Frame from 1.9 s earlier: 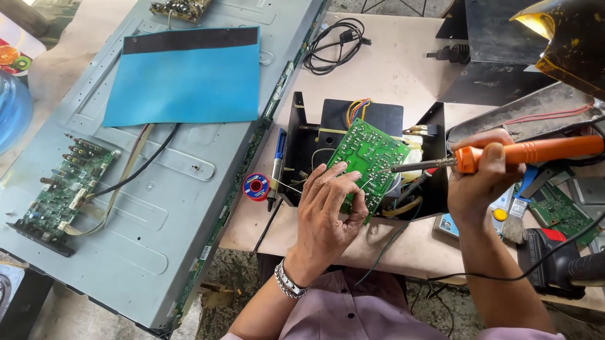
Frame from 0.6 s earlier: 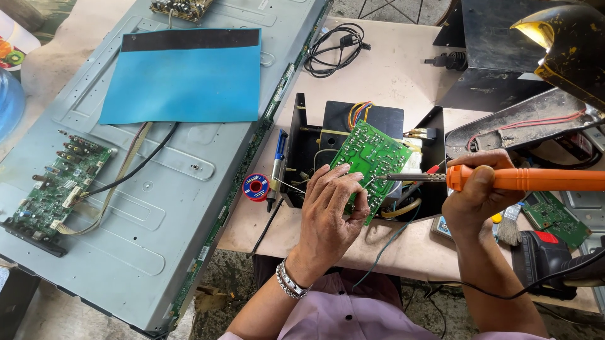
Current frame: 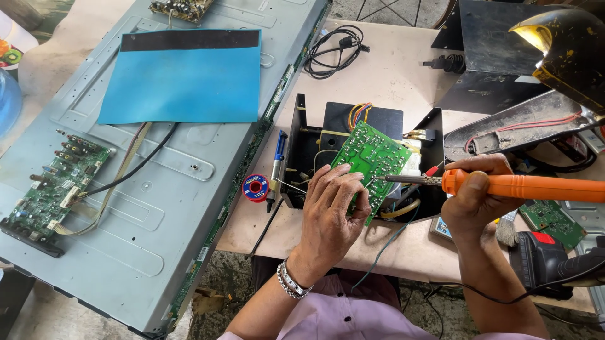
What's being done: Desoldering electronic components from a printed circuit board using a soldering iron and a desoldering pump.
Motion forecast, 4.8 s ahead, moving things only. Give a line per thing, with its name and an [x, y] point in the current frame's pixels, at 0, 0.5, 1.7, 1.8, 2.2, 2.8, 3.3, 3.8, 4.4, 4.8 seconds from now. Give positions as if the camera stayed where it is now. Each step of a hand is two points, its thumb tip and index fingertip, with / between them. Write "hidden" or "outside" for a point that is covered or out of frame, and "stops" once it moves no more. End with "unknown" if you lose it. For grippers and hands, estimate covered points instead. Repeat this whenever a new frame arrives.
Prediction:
orange soldering iron: [496, 185] [500, 187] [494, 209] [497, 207] [498, 208] [491, 208] [491, 210] [487, 210] [487, 211] [496, 215]
right hand: [477, 174]/[457, 172] [478, 177]/[458, 174] [495, 199]/[471, 193] [499, 199]/[474, 191] [499, 196]/[477, 189] [494, 197]/[469, 196] [491, 199]/[468, 197] [488, 199]/[467, 198] [487, 202]/[466, 202] [499, 202]/[478, 202]

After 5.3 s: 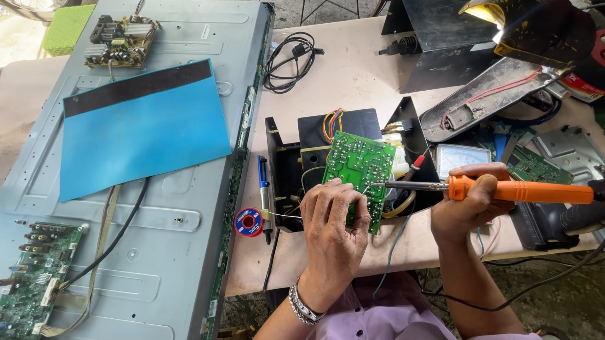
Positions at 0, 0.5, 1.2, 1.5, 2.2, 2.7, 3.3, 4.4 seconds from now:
orange soldering iron: [488, 190] [488, 191] [490, 182] [482, 175] [480, 174] stops
strand of solder wire: [367, 190] [365, 189] [338, 207] [360, 189] [362, 190] [362, 189] [357, 191] [359, 195]
left hand: [358, 196]/[359, 199] [355, 198]/[356, 201] [334, 219]/[328, 213] [354, 198]/[352, 193] [355, 197]/[355, 195] [356, 195]/[355, 194] [347, 197]/[349, 194] [350, 201]/[351, 202]
right hand: [485, 181]/[462, 183] [484, 181]/[462, 185] [494, 173]/[471, 175] [481, 162]/[454, 170] [477, 161]/[455, 169] [474, 159]/[454, 166] [473, 160]/[454, 169] [476, 159]/[450, 171]

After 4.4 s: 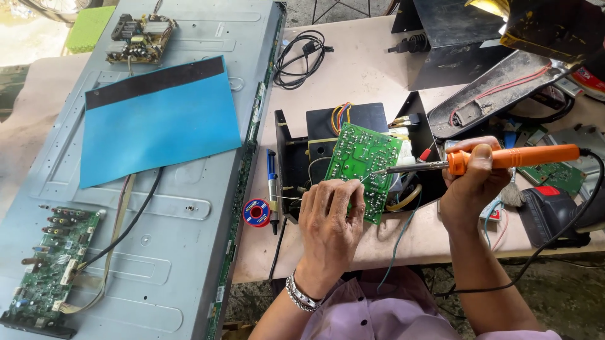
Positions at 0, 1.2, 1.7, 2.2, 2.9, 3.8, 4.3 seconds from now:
orange soldering iron: [482, 161] [521, 179] [563, 215] outside [439, 159] [458, 137] [471, 149]
strand of solder wire: [366, 178] [358, 196] [366, 259] hidden hidden [359, 265] [328, 202]
left hand: [357, 185]/[358, 185] [353, 205]/[350, 198] [375, 240]/[365, 223] [388, 224]/[362, 191] [367, 212]/[338, 182] [347, 273]/[354, 263] [319, 216]/[319, 205]
right hand: [483, 146]/[458, 159] [527, 170]/[513, 170] unknown

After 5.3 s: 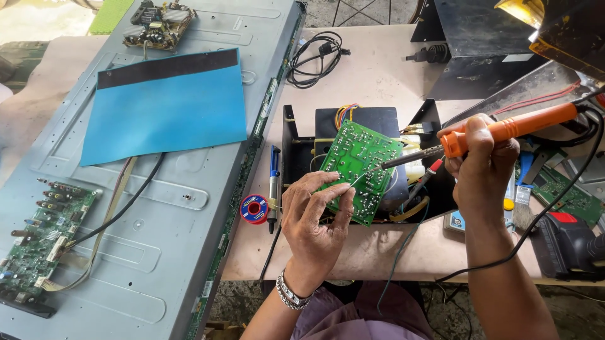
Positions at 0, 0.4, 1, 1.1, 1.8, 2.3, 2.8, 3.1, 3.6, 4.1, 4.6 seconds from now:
orange soldering iron: [480, 137] [493, 138] [491, 141] [488, 143] [485, 140] [480, 139] [478, 141] [477, 140] [476, 140] [498, 143] [489, 162]
strand of solder wire: [357, 179] [336, 212] [315, 227] [318, 228] [323, 218] [359, 183] [359, 184] [360, 184] [355, 182] [338, 188] [350, 183]
left hand: [350, 187]/[346, 187] [330, 229]/[327, 226] [306, 242]/[304, 237] [306, 240]/[304, 237] [310, 236]/[306, 230] [349, 194]/[347, 193] [349, 192]/[347, 192] [350, 193]/[348, 193] [345, 193]/[344, 191] [329, 197]/[327, 196] [340, 192]/[337, 192]
right hand: [474, 121]/[448, 143] [493, 121]/[465, 140] [490, 124]/[457, 136] [492, 124]/[460, 138] [482, 120]/[456, 140] [474, 125]/[449, 145] [471, 126]/[454, 151] [471, 126]/[449, 149] [473, 126]/[449, 145] [507, 125]/[469, 138] [493, 145]/[470, 160]

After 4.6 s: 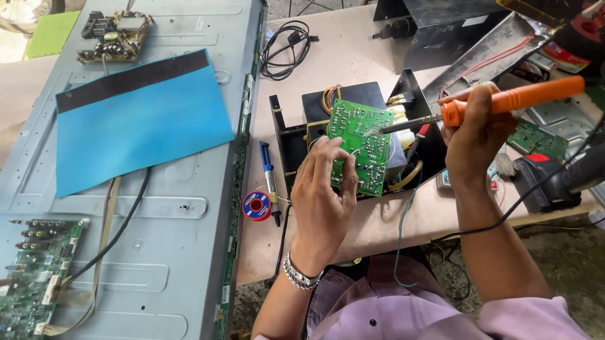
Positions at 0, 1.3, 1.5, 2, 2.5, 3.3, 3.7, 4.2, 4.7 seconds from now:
blue and silver desoldering pump: [270, 181] [270, 181] [270, 181] [268, 168] [265, 209] [353, 123] [354, 118] [365, 125] [367, 169]
strand of solder wire: [355, 152] [291, 223] [297, 222] [318, 220] [348, 218] hidden hidden hidden hidden
left hand: [350, 161]/[347, 161] [356, 228]/[352, 223] [329, 249]/[321, 234] [274, 168]/[259, 166] [261, 229]/[282, 203] [385, 132]/[379, 101] [384, 128]/[381, 100] [389, 133]/[390, 113] [332, 185]/[387, 192]
right hand: [482, 90]/[461, 109] [491, 88]/[456, 108] [490, 88]/[465, 104] [489, 90]/[464, 108] [473, 93]/[449, 115] [471, 92]/[444, 115] [471, 92]/[444, 115] [475, 91]/[446, 115] [473, 93]/[449, 115]

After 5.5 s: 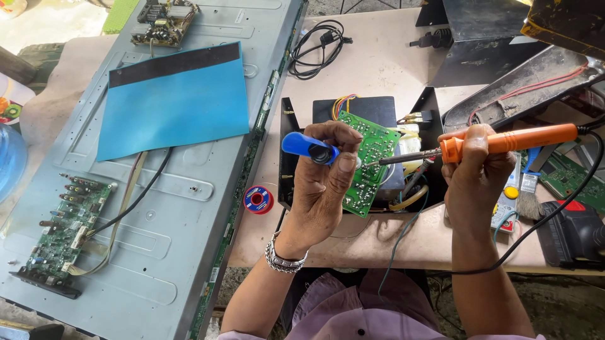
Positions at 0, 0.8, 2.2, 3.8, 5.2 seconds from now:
orange soldering iron: [478, 146] [486, 146] [489, 144] [427, 242] [534, 168]
blue and silver desoldering pump: [320, 151] [297, 178] [260, 202] [315, 218] hidden
left hand: [348, 158]/[352, 139] [307, 189]/[333, 183] [286, 200]/[303, 197] [269, 190]/[278, 180] [353, 261]/[349, 237]
right hand: [476, 128]/[448, 147] [486, 128]/[455, 146] [494, 128]/[464, 145] [389, 259]/[415, 239] [538, 194]/[528, 183]

